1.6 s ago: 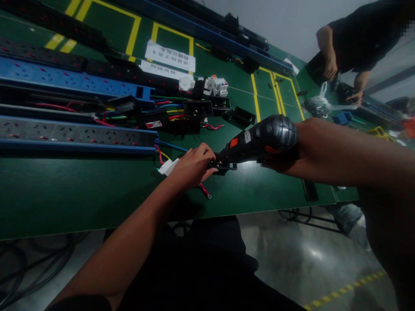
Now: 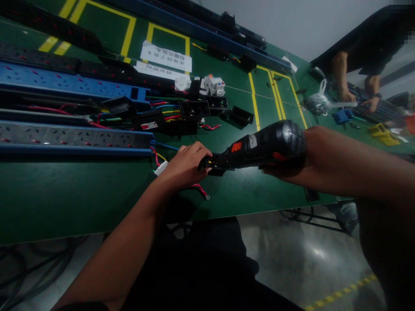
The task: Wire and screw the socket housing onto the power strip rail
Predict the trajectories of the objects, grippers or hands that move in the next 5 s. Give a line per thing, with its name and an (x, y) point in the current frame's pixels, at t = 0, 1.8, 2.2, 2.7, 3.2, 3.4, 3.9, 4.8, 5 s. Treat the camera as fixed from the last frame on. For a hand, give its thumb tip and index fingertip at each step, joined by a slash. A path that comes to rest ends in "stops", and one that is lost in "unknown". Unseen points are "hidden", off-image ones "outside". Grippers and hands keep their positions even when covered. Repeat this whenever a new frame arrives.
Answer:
black and orange cordless drill: (266, 147) (288, 146) (263, 150) (277, 147) (267, 151) (276, 148) (284, 147) (294, 146) (291, 146)
right hand: (267, 169)/(267, 158) (279, 173)/(285, 165) (264, 172)/(263, 159) (273, 172)/(270, 159) (266, 174)/(264, 161) (273, 173)/(271, 160) (279, 175)/(284, 172) stops

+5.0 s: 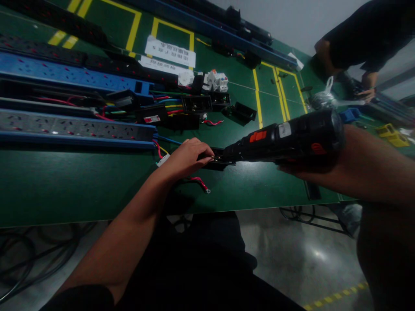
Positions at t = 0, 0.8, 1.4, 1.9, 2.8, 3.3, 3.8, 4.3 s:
black and orange cordless drill: (293, 140) (294, 140) (294, 137) (298, 134) (296, 128) (300, 131) (307, 134) (289, 135)
left hand: (211, 158)/(213, 159) (211, 157)/(213, 160) (212, 159)/(213, 161) (209, 155)/(212, 156) (209, 164)/(213, 147) (210, 164)/(211, 151) (201, 161)/(203, 155) (200, 160)/(204, 155)
right hand: (281, 169)/(287, 164) (282, 167)/(285, 162) (282, 165)/(284, 159) (285, 162)/(287, 155) (287, 149)/(295, 148) (286, 150)/(305, 152) (290, 152)/(308, 153) (283, 150)/(292, 150)

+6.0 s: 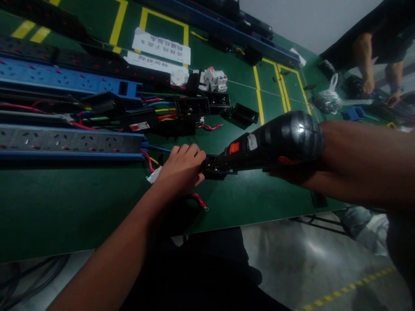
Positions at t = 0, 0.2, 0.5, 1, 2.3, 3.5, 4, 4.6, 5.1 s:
black and orange cordless drill: (276, 143) (269, 131) (269, 133) (266, 136) (263, 138) (268, 175) (270, 172) (286, 192) (270, 178)
red wire with ring terminal: (198, 198) (198, 198) (198, 198) (198, 198) (198, 198) (198, 198) (198, 198) (198, 198) (195, 169)
left hand: (196, 170)/(201, 162) (197, 170)/(201, 163) (197, 170)/(202, 163) (197, 170)/(202, 162) (203, 172)/(203, 161) (206, 171)/(214, 156) (206, 170)/(213, 152) (184, 164)/(183, 165) (193, 167)/(182, 169)
right hand: (279, 167)/(279, 162) (271, 161)/(264, 155) (273, 161)/(265, 158) (272, 164)/(267, 160) (271, 165)/(261, 160) (285, 173)/(259, 160) (276, 188)/(267, 170) (280, 199)/(280, 185) (268, 180)/(264, 183)

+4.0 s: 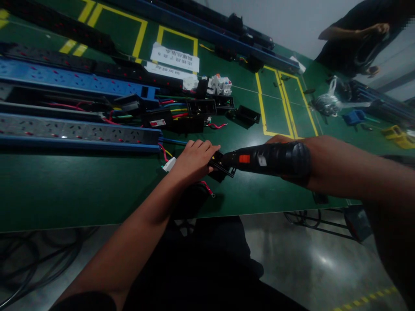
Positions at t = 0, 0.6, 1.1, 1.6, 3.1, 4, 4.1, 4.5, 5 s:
black and orange cordless drill: (269, 161) (286, 184) (272, 173) (267, 167) (272, 170) (269, 168) (268, 168) (264, 166) (261, 166)
black socket housing: (220, 166) (227, 161) (227, 161) (227, 161) (225, 164) (240, 176) stops
red wire with ring terminal: (205, 184) (205, 184) (205, 162) (180, 135) (208, 168) (210, 177) stops
left hand: (212, 164)/(219, 147) (195, 154)/(194, 155) (202, 159)/(191, 162) (178, 128)/(176, 132) (201, 161)/(197, 160) (201, 154)/(199, 152) (201, 149)/(199, 148) (216, 118)/(216, 117) (220, 116)/(217, 114)
right hand: (274, 174)/(266, 158) (280, 189)/(280, 178) (269, 175)/(266, 178) (264, 177)/(266, 178) (224, 165)/(217, 148) (260, 174)/(264, 161) (272, 176)/(276, 165) (272, 181)/(273, 169) (272, 181)/(273, 169)

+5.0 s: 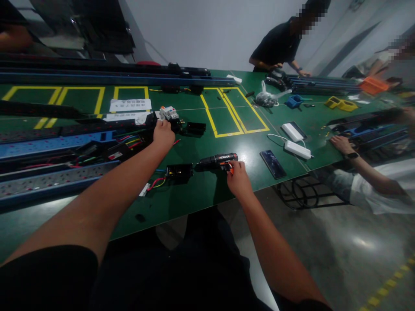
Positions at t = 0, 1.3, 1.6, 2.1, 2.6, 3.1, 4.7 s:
black and orange cordless drill: (220, 162) (250, 163) (238, 184) (231, 201) (232, 205) (246, 209) (221, 144)
black socket housing: (180, 173) (180, 173) (180, 173) (180, 173) (180, 173) (180, 173) (181, 163)
small screw: hidden hidden (144, 189) (152, 196) (150, 205) (149, 216) hidden
left hand: (174, 134)/(173, 134) (149, 191)/(145, 188) (144, 190)/(150, 183) (141, 200)/(148, 190) (144, 205)/(150, 195) (142, 219)/(147, 208) (178, 171)/(175, 154)
right hand: (230, 171)/(227, 161) (243, 172)/(247, 170) (229, 199)/(233, 184) (219, 223)/(221, 213) (219, 229)/(221, 218) (234, 238)/(232, 197) (210, 156)/(204, 140)

